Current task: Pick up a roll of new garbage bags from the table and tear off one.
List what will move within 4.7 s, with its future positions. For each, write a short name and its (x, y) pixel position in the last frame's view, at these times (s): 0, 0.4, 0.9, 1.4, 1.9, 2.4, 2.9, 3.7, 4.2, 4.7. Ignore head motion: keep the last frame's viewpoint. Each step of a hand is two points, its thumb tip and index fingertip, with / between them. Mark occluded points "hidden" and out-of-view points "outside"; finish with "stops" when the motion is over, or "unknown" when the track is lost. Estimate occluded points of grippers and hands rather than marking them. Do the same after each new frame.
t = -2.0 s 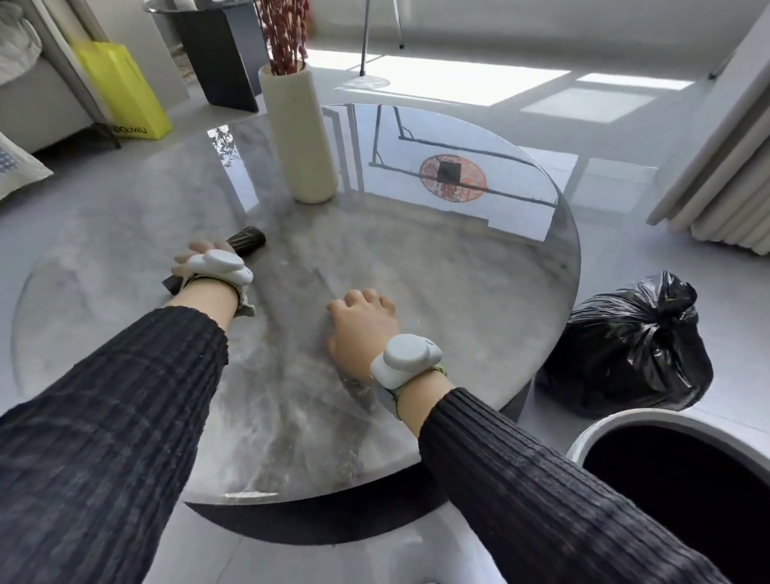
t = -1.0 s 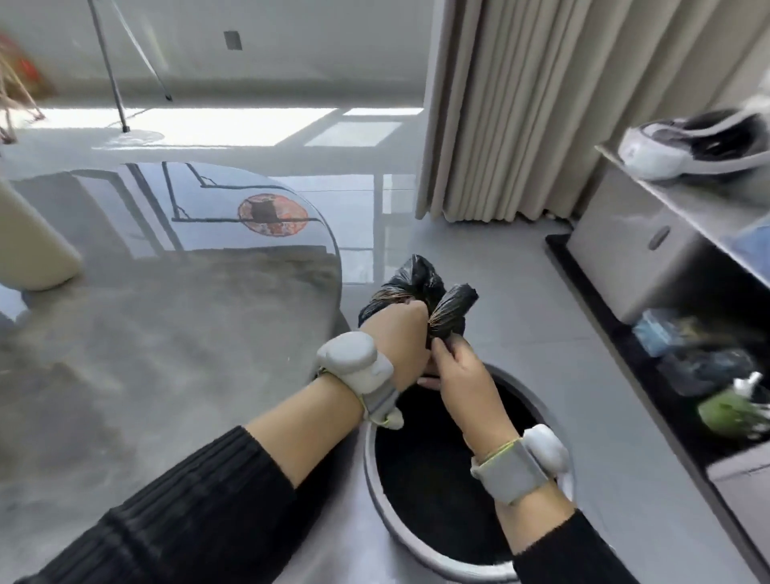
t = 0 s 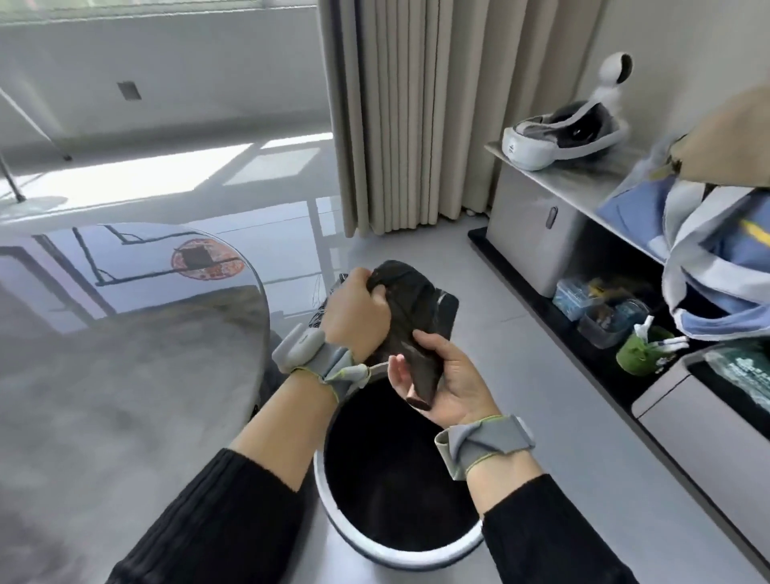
roll of black garbage bags: (433, 349) (492, 375) (514, 367) (462, 364) (500, 378) (516, 371) (492, 349) (471, 352) (474, 348) (499, 349)
new black garbage bag: (399, 303) (380, 319) (380, 325) (399, 403) (392, 375) (393, 374) (414, 452) (389, 497) (385, 501) (402, 490)
left hand: (374, 280)/(370, 277) (282, 255)/(286, 250) (261, 265)/(260, 262) (469, 355)/(460, 309) (381, 344)/(361, 346) (361, 345)/(346, 352) (460, 439)/(458, 436) (468, 401)/(462, 406) (465, 395)/(455, 402) (478, 363)/(453, 396)
right hand: (403, 338)/(400, 340) (466, 370)/(447, 360) (490, 357)/(489, 349) (441, 364)/(430, 348) (472, 360)/(450, 355) (501, 338)/(467, 344) (475, 343)/(479, 354) (472, 343)/(487, 369) (479, 336)/(486, 369) (487, 330)/(504, 372)

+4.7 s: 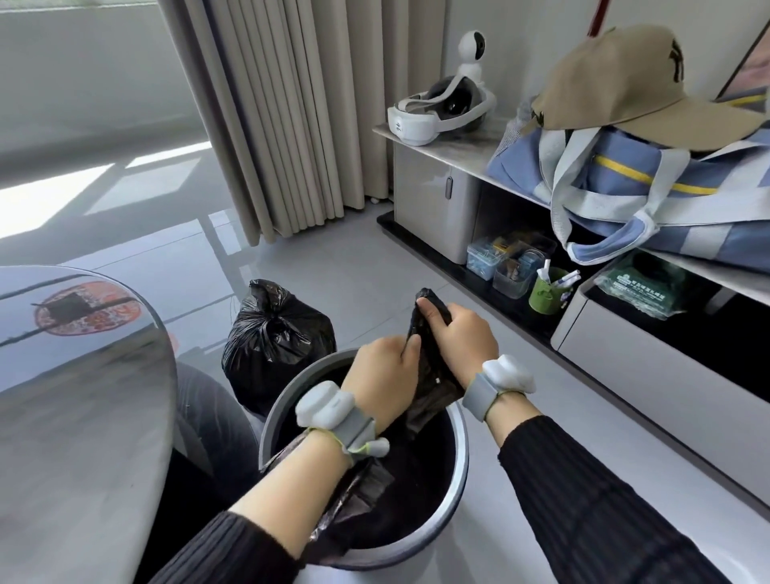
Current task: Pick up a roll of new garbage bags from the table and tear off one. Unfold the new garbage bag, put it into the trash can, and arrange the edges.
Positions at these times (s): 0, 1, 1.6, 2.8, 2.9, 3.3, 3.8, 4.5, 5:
roll of black garbage bags: (433, 313) (461, 297) (440, 334) (361, 313) (336, 312) (235, 363) outside outside outside
new black garbage bag: (367, 482) (389, 450) (414, 509) (395, 453) (380, 453) (317, 485) outside (410, 354) (372, 355)
left hand: (417, 329)/(399, 368) (405, 331)/(409, 366) (463, 408)/(460, 431) (391, 333)/(388, 342) (372, 329)/(370, 338) (237, 333)/(233, 344) (30, 419)/(44, 415) (403, 278)/(427, 290) (365, 313)/(374, 307)
right hand: (419, 297)/(443, 334) (446, 283)/(462, 322) (422, 321)/(456, 355) (389, 342)/(355, 326) (369, 357)/(330, 320) (244, 382)/(231, 349) (93, 408)/(104, 406) (459, 297)/(442, 295) (413, 333)/(399, 328)

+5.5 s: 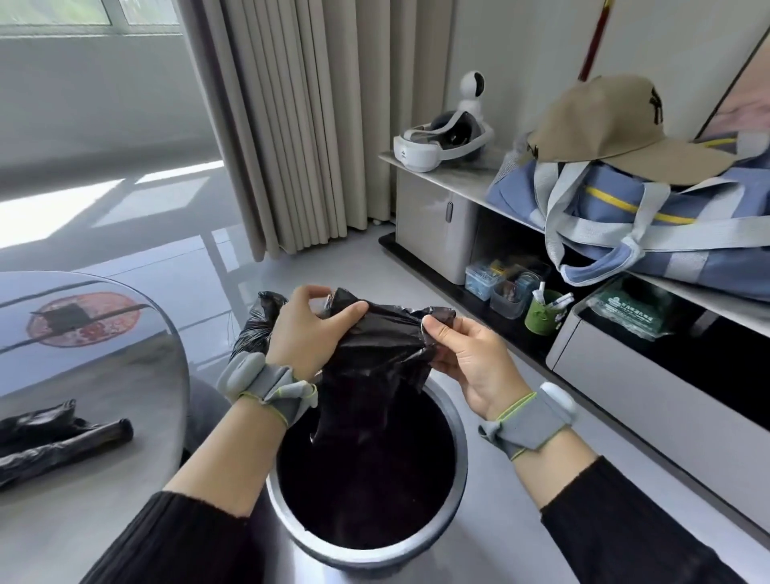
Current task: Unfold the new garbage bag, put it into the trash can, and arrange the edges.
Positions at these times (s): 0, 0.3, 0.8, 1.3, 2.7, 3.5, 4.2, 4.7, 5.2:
new black garbage bag: (371, 367) (388, 398) (419, 440) (382, 342) (386, 370) (390, 361) (402, 408) (386, 449) (404, 439)
left hand: (362, 305)/(333, 294) (417, 355)/(398, 345) (369, 333)/(393, 338) (308, 320)/(327, 313) (300, 342)/(307, 344) (299, 353)/(312, 343) (382, 396)/(396, 410) unknown
right hand: (420, 319)/(428, 323) (387, 326)/(391, 332) (379, 337)/(386, 335) (455, 333)/(446, 325) (473, 351)/(473, 358) (480, 340)/(477, 344) (433, 384)/(423, 389) (416, 411)/(421, 419) (421, 403)/(429, 398)

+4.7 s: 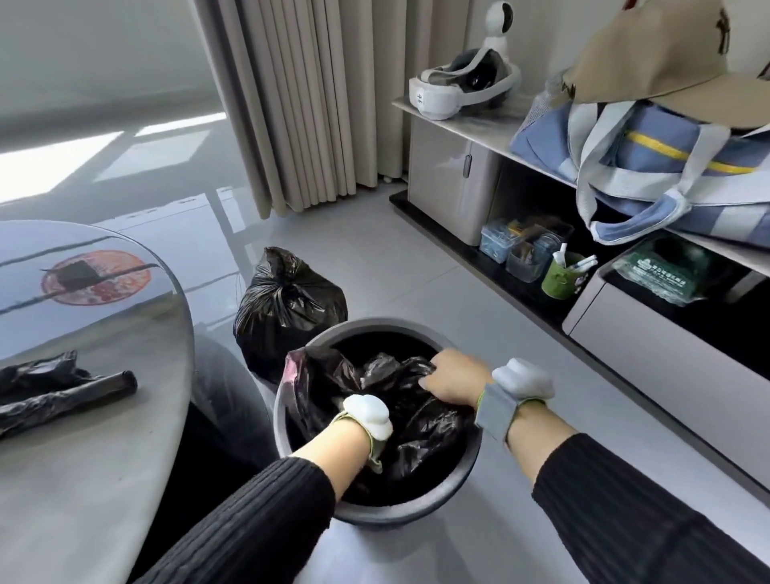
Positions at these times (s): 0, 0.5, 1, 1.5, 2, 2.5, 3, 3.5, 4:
new black garbage bag: (397, 409) (416, 400) (409, 391) (364, 378) (377, 378) (388, 384) (415, 369) (417, 360) (420, 380)
round gray trash can: (378, 424) (378, 424) (378, 424) (378, 424) (378, 424) (378, 424) (420, 397) (419, 403) (424, 414)
right hand: (429, 372)/(434, 381) (435, 364)/(443, 360) (426, 303)/(426, 323) (417, 304)/(425, 312) (444, 329)/(444, 325) (430, 339)/(437, 332) (434, 332)/(434, 321) (441, 417)/(442, 420) (473, 481)/(458, 473)

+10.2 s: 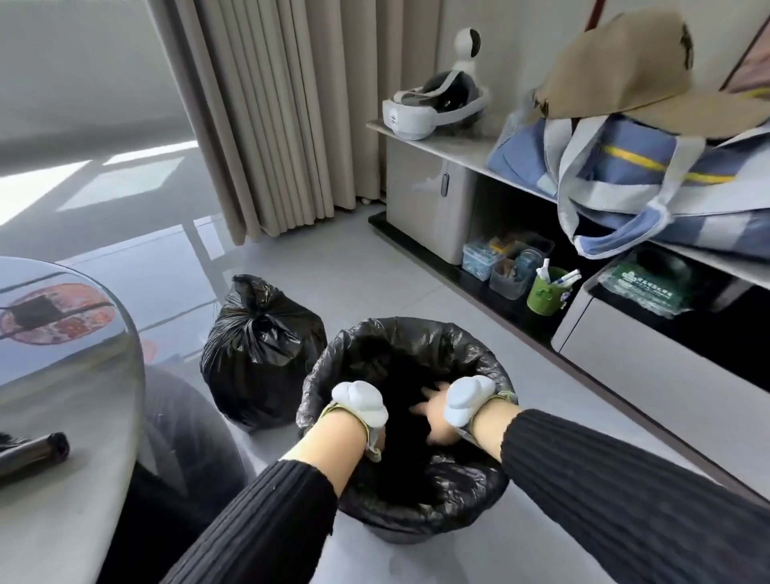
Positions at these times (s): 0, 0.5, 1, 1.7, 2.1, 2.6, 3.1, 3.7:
new black garbage bag: hidden (403, 412) (410, 417) (447, 445) (470, 429) stops
round gray trash can: (407, 434) (407, 434) (407, 434) (439, 448) (466, 442) stops
full tied black garbage bag: (261, 349) (261, 349) (261, 349) (261, 349) (261, 349) (277, 352) (288, 395) (305, 454)

